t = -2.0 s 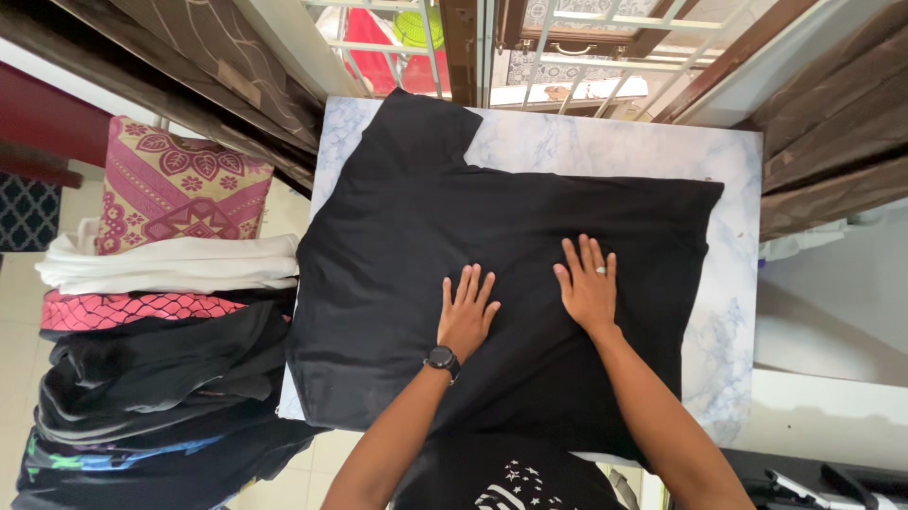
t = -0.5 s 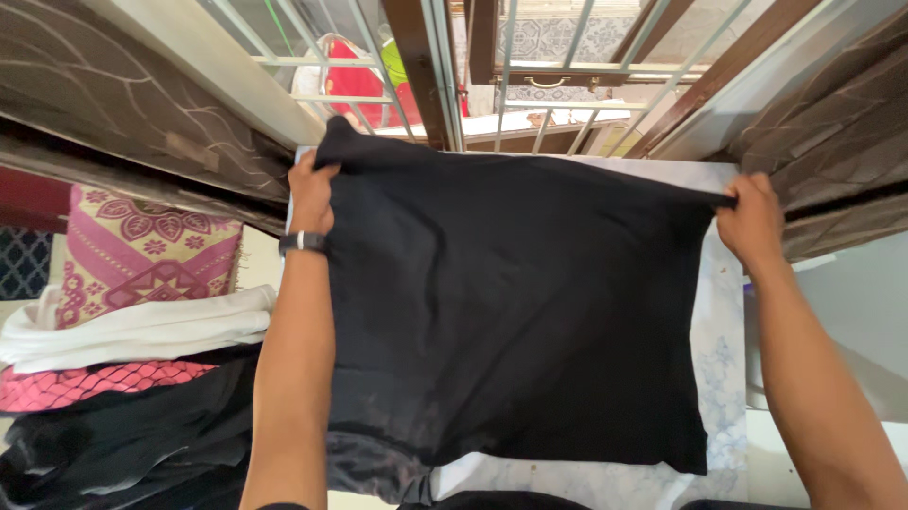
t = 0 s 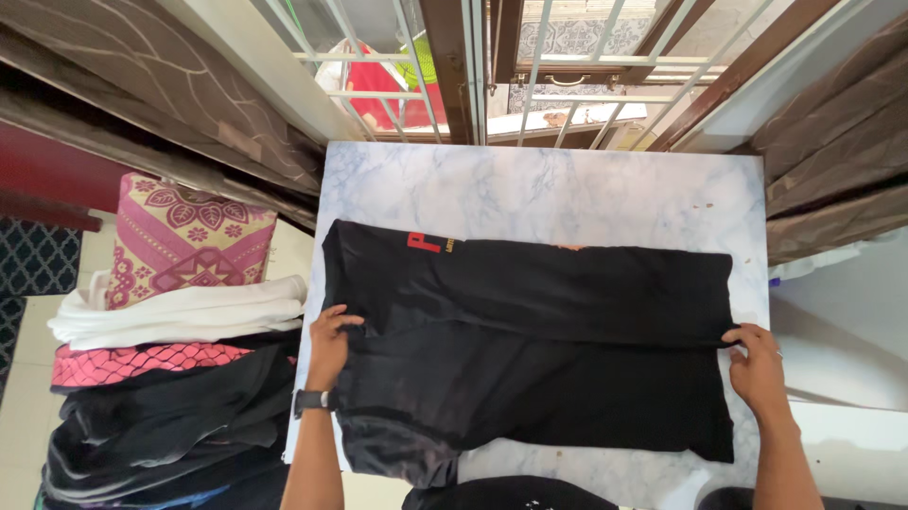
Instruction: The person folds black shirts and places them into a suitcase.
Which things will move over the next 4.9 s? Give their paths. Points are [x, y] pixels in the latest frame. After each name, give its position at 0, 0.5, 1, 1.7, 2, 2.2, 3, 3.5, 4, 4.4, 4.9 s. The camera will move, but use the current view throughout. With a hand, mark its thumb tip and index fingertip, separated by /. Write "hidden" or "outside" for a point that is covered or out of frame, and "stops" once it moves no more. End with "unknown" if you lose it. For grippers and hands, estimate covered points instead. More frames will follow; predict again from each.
left hand: [342, 334]/[360, 322] [370, 314]/[369, 300] [355, 297]/[356, 286] [347, 228]/[342, 242] [338, 230]/[338, 236] [325, 236]/[327, 243] [320, 244]/[320, 251] [319, 242]/[319, 246] [334, 254]/[322, 253] [352, 291]/[327, 271] [371, 330]/[338, 310]
right hand: [728, 349]/[725, 334] [760, 337]/[766, 334] [726, 329]/[733, 330] [697, 254]/[714, 263] [691, 256]/[698, 261] [724, 237]/[722, 241] [694, 217]/[703, 221] [707, 216]/[713, 220] [713, 218]/[721, 209] [715, 254]/[733, 233] [682, 300]/[697, 293]

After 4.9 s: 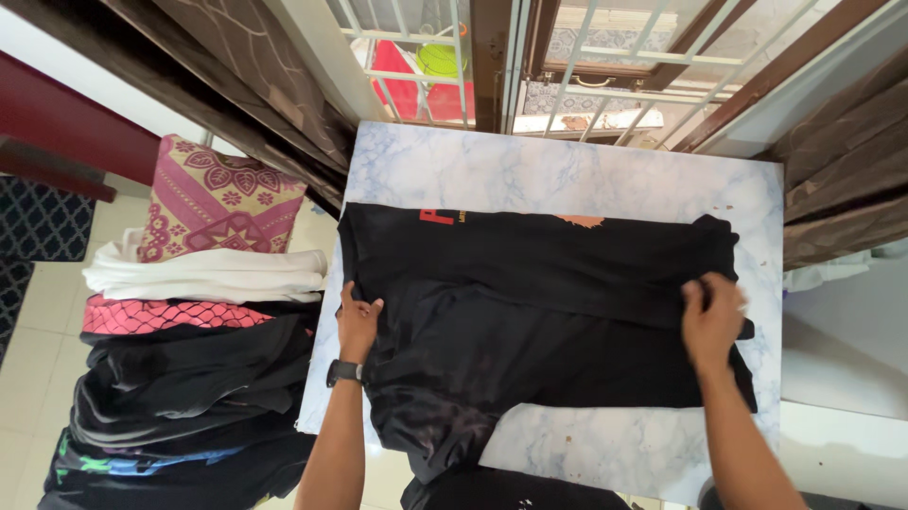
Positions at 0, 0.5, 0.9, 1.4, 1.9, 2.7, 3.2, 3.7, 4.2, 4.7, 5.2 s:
left hand: [382, 302]/[350, 280] [402, 327]/[401, 318] [374, 334]/[378, 326] [369, 358]/[382, 328] [379, 354]/[385, 331] [418, 250]/[412, 227] [412, 254]/[400, 229] [415, 363]/[398, 323] [400, 356]/[403, 334] [403, 320]/[396, 320] [382, 321]/[372, 315]
right hand: [689, 286]/[704, 280] [653, 318]/[655, 315] [646, 322]/[645, 316] [649, 354]/[645, 347] [712, 320]/[725, 309] [687, 237]/[698, 246] [700, 232]/[710, 233] [497, 304]/[495, 294] [446, 334]/[435, 305] [486, 348]/[468, 339] [481, 351]/[472, 342]

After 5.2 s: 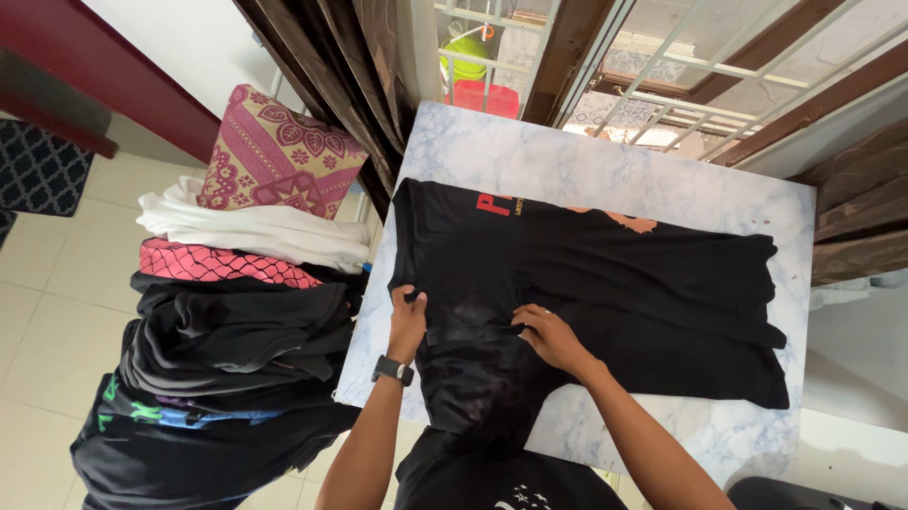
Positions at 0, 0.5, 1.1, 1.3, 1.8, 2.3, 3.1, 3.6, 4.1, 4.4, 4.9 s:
black T-shirt with red and orange print: [575, 297] [578, 293] [582, 289] [585, 292] [579, 293] [576, 288] [581, 286] [576, 252] [572, 248] stops
left hand: [421, 295]/[410, 288] [425, 270]/[432, 264] [437, 213]/[431, 210] [441, 239]/[412, 218] [424, 264]/[416, 236] [455, 293]/[453, 265] [448, 339]/[447, 328] [435, 228]/[430, 225] [448, 176]/[444, 182] [458, 162]/[445, 144] [434, 268]/[411, 264]
right hand: [522, 335]/[514, 324] [535, 268]/[538, 261] [532, 216]/[539, 211] [531, 238]/[546, 228] [531, 280]/[532, 254] [601, 310]/[613, 288] [762, 358]/[770, 371] [820, 333]/[837, 330] [803, 266]/[808, 257] [794, 267]/[826, 261] [749, 313]/[757, 317]

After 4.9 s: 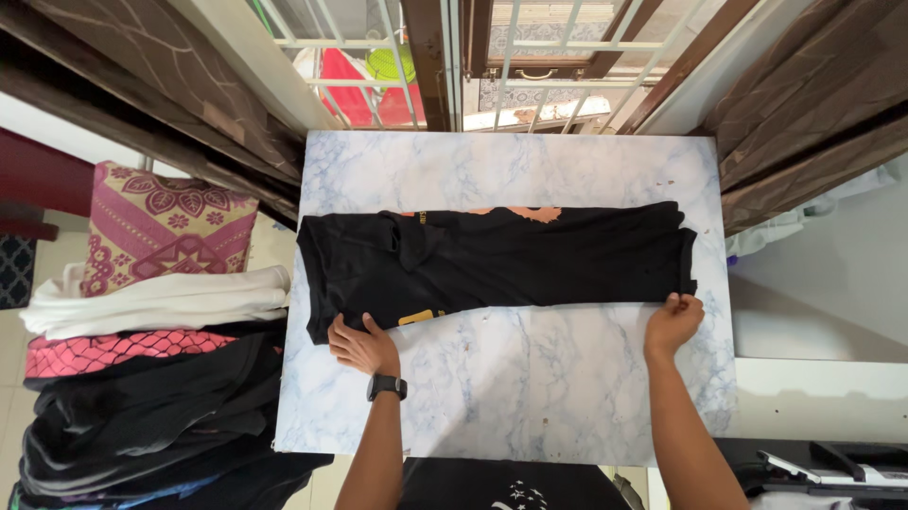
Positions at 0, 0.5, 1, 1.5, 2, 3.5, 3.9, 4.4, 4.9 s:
black T-shirt with red and orange print: [497, 261] [501, 273] [504, 273] [494, 275] [490, 278] [495, 266] [499, 269] [499, 278] [492, 281]
left hand: [365, 314]/[342, 315] [344, 314]/[343, 315] [342, 305]/[334, 299] [312, 319]/[310, 318] [322, 311]/[310, 308] [394, 254]/[391, 253] [370, 249]/[359, 241] [367, 263]/[364, 247] [344, 288]/[345, 273]
right hand: [673, 291]/[682, 293] [707, 296]/[707, 291] [619, 276]/[622, 267] [545, 301]/[547, 285] [543, 302]/[545, 288] [669, 213]/[678, 218] [572, 227]/[567, 230] [408, 280]/[421, 260] [405, 292]/[426, 284]

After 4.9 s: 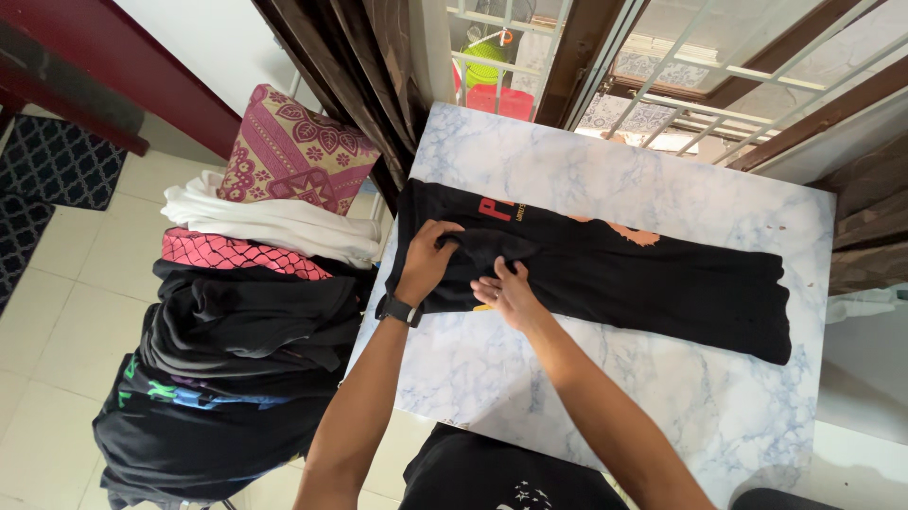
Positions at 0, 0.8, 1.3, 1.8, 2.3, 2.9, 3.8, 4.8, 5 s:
black T-shirt with red and orange print: [589, 271] [584, 272] [587, 269] [581, 265] [583, 263] [577, 264] [578, 288] stops
left hand: [454, 244]/[459, 229] [416, 309]/[442, 303] [436, 247]/[424, 232] [431, 237]/[422, 224] [428, 236]/[420, 220] [463, 271]/[450, 238] [445, 292]/[436, 261] [449, 297]/[437, 269] [504, 303]/[496, 273]
right hand: [494, 264]/[510, 262] [510, 299]/[528, 285] [514, 262]/[524, 241] [513, 264]/[517, 248] [511, 266]/[517, 246] [516, 282]/[520, 256] [563, 327]/[570, 303] [756, 318]/[759, 321] [765, 317]/[768, 320]

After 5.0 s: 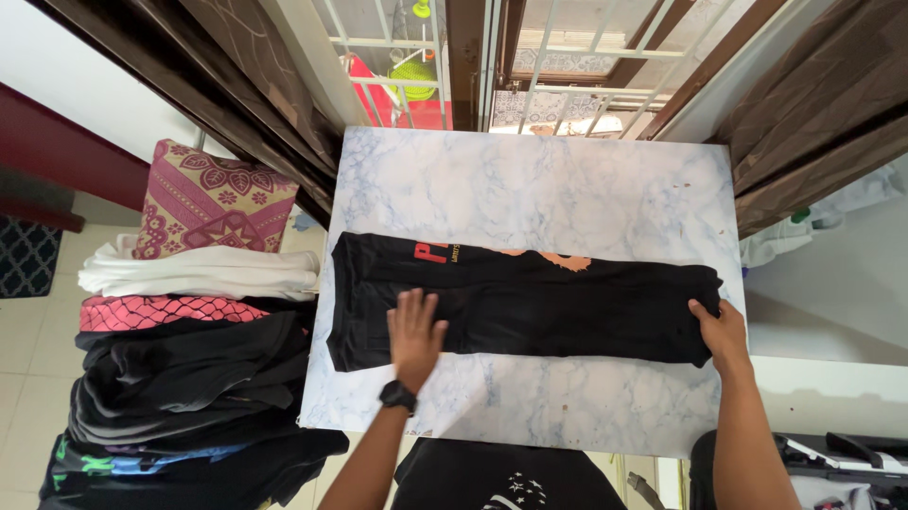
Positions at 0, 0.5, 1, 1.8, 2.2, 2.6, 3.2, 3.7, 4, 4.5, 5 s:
black T-shirt with red and orange print: [522, 303] [492, 300] [491, 301] [489, 302] [488, 300] [493, 300] [469, 311] [448, 310] [439, 305] [427, 303] [428, 305]
left hand: [442, 323]/[430, 296] [474, 326]/[467, 299] [472, 327]/[465, 301] [471, 328]/[464, 301] [473, 329]/[465, 302] [475, 329]/[468, 301] [506, 337]/[502, 314] [487, 301]/[494, 293] [451, 272]/[447, 261] [379, 255]/[385, 250] [376, 316]/[358, 314]
right hand: [690, 301]/[696, 303] [592, 318]/[615, 289] [601, 290]/[628, 277] [609, 281]/[618, 270] [578, 299]/[573, 292] [629, 297]/[654, 299] [572, 318]/[589, 295] [482, 384]/[495, 338] [439, 360]/[439, 328] [369, 342]/[370, 315] [465, 311]/[468, 297]

